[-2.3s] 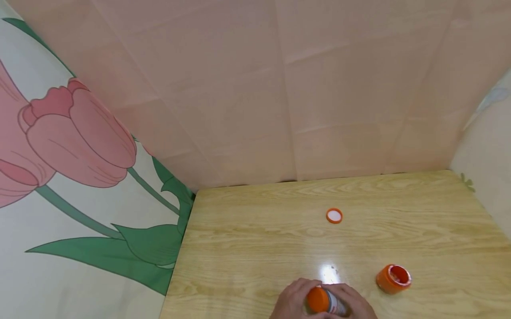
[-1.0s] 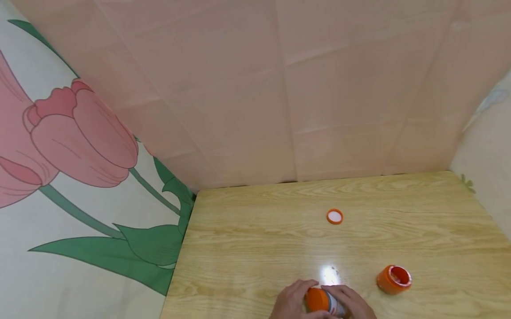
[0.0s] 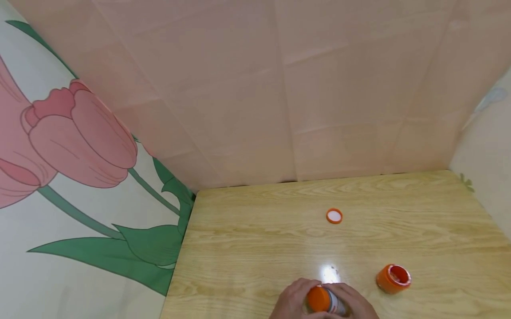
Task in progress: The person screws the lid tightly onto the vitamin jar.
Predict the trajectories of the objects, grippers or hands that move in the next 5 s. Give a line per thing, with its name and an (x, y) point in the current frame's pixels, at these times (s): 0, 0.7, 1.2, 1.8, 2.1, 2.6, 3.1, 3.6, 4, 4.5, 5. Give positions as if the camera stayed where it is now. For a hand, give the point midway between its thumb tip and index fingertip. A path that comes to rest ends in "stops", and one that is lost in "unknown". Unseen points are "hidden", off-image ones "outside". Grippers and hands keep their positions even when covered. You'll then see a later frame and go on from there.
white-labeled vitamin jar with orange cap: (325, 300) (325, 300) (325, 300) (326, 300) (327, 299) (324, 298) (310, 293) (298, 288) (285, 285) (270, 282) (258, 279)
left hand: (336, 300) (339, 300) (340, 302) (338, 300) (339, 301) (336, 298) (322, 292) (311, 287) (299, 283) (283, 278) (270, 275)
right hand: (332, 301) (335, 299) (335, 300) (333, 300) (333, 299) (335, 298) (339, 300) (343, 298) (346, 298) stops

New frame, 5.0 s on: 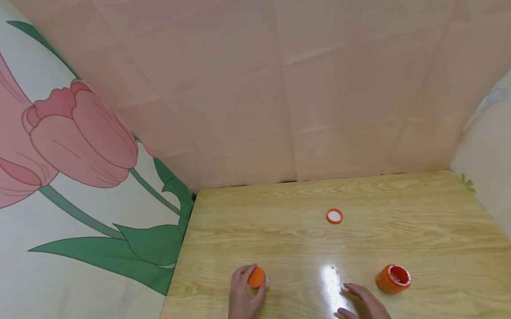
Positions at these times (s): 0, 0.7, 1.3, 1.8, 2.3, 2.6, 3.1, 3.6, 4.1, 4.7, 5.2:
white-labeled vitamin jar with orange cap: (258, 279) (240, 278) (225, 281) stops
left hand: (270, 275) (250, 274) (234, 275) (232, 276) (231, 274) (232, 272) (238, 268) (248, 261) (261, 255) (273, 251) (282, 247)
right hand: (349, 298) (351, 298) (353, 298) (356, 297) (359, 297) (360, 297) (366, 298) (384, 297) (399, 294) (409, 284) (401, 277)

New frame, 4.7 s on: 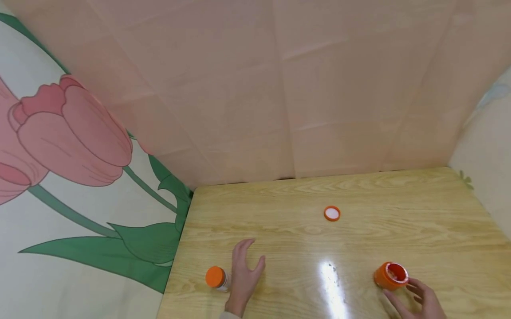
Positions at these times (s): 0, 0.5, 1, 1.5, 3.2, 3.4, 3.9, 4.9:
left hand: (270, 249) (279, 245) (289, 239) (299, 233) (331, 222) (334, 221) (339, 217) (341, 214)
right hand: (406, 281) (398, 274) (392, 269) (390, 266) unknown

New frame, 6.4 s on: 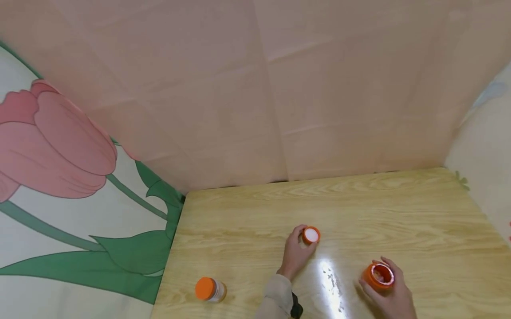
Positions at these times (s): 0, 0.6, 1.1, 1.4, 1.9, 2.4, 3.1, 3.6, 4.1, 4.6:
orange plastic bottle: (379, 276) (371, 281) (358, 287) (354, 288) (345, 289) (339, 290) (335, 293) stops
orange lid with white liner: (311, 235) (301, 250) (300, 262) (301, 270) (305, 280) (314, 285) (318, 291) (319, 293) (322, 287) (319, 292)
left hand: (322, 235) (313, 248) (312, 261) (312, 269) (318, 279) (328, 284) (335, 291) (337, 294) (334, 289) (337, 293)
right hand: (381, 270) (374, 280) (361, 285) (356, 285) (346, 287) (342, 291) (337, 292) (333, 292) (339, 291) (338, 293)

